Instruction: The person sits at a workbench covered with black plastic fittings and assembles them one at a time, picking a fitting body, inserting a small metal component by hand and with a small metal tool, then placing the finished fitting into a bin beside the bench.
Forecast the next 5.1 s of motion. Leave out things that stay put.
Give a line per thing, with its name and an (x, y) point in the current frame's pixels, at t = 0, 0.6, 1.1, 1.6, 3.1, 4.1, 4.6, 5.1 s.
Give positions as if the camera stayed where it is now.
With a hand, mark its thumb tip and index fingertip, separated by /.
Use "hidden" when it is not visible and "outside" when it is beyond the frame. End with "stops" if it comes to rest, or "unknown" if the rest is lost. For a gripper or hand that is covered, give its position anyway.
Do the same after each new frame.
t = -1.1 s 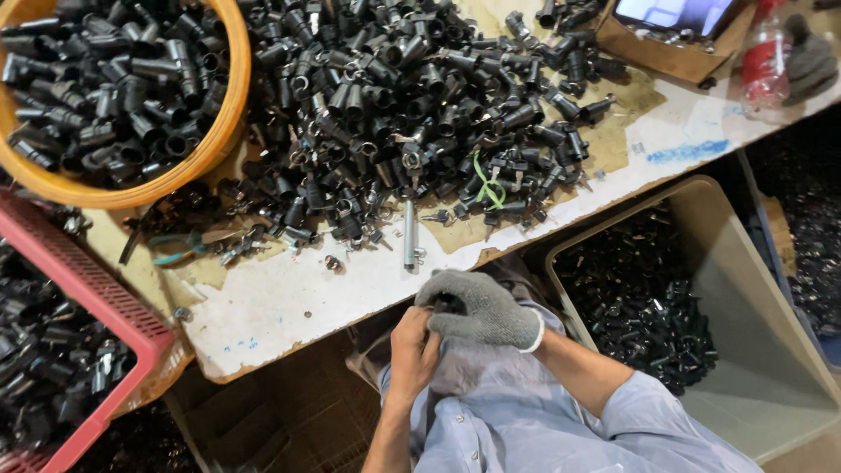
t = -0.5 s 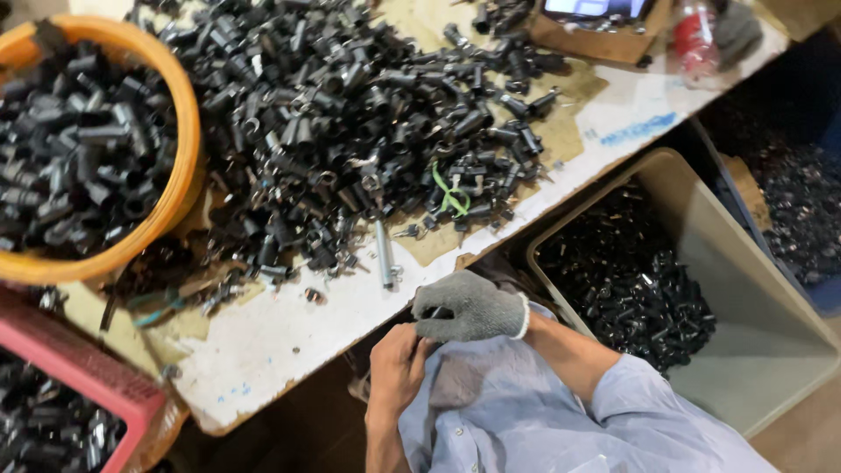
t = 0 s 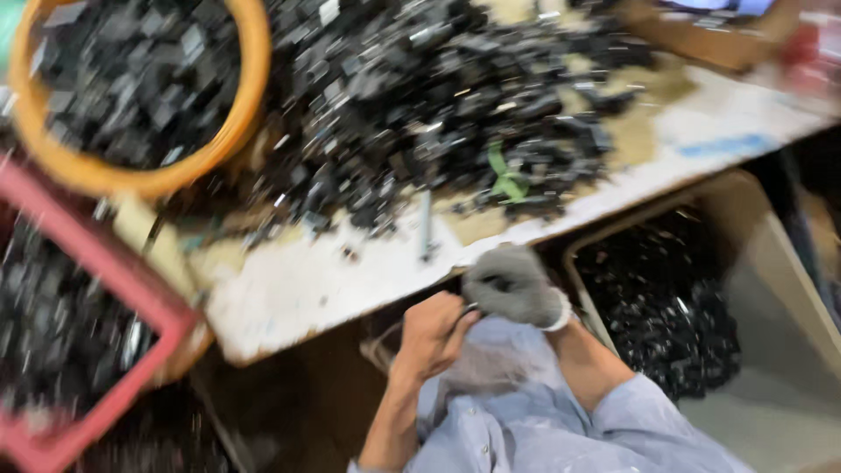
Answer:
black cylindrical lock fitting: (497, 284) (520, 209) (490, 216) (494, 206) (498, 217) (494, 225) (484, 226) (488, 210)
silver metal rod tool: (424, 225) (424, 225) (424, 225) (429, 219) (460, 252) (455, 248) (468, 238) (477, 232)
pair of black-headed keys: (469, 309) (378, 262) (376, 250) stops
left hand: (474, 317)/(457, 323) (392, 266)/(383, 259) (393, 254)/(381, 243) (443, 240)/(424, 218) (461, 281)/(451, 262) (458, 264)/(454, 244) (469, 262)/(467, 232) (484, 253)/(474, 228)
right hand: (475, 289)/(481, 287) (501, 203)/(503, 201) (479, 204)/(484, 200) (514, 181)/(496, 187) (500, 195)/(498, 196) (490, 201)/(490, 204) (484, 197)/(484, 208) (492, 186)/(487, 191)

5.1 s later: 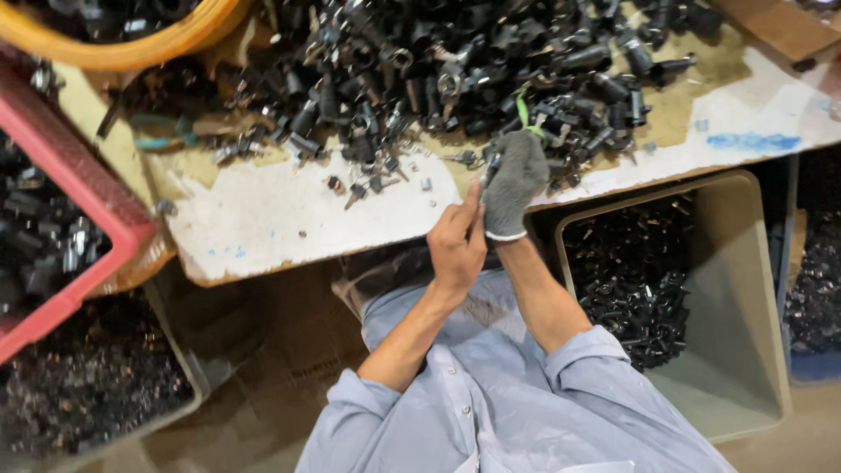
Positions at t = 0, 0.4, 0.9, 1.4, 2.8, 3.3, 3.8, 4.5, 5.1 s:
black cylindrical lock fitting: (495, 163) (494, 154) (501, 193) (501, 196) hidden (475, 169) (491, 177) (478, 182) (486, 165)
silver metal rod tool: (482, 184) (480, 178) (468, 200) (480, 201) (470, 199) (453, 173) (467, 196) (459, 187) (472, 182)
left hand: (481, 208)/(477, 180) (478, 201)/(475, 173) (460, 224)/(470, 192) (471, 232)/(479, 198) (469, 219)/(467, 190) (447, 209)/(451, 181) (459, 226)/(466, 195) (454, 209)/(461, 184) (469, 207)/(467, 180)
right hand: (506, 136)/(499, 141) (506, 127)/(488, 129) (500, 160)/(481, 189) (508, 158)/(488, 190) (484, 144)/(486, 165) (492, 137)/(466, 130) (532, 142)/(468, 143) (496, 150)/(453, 165) (509, 127)/(483, 146)

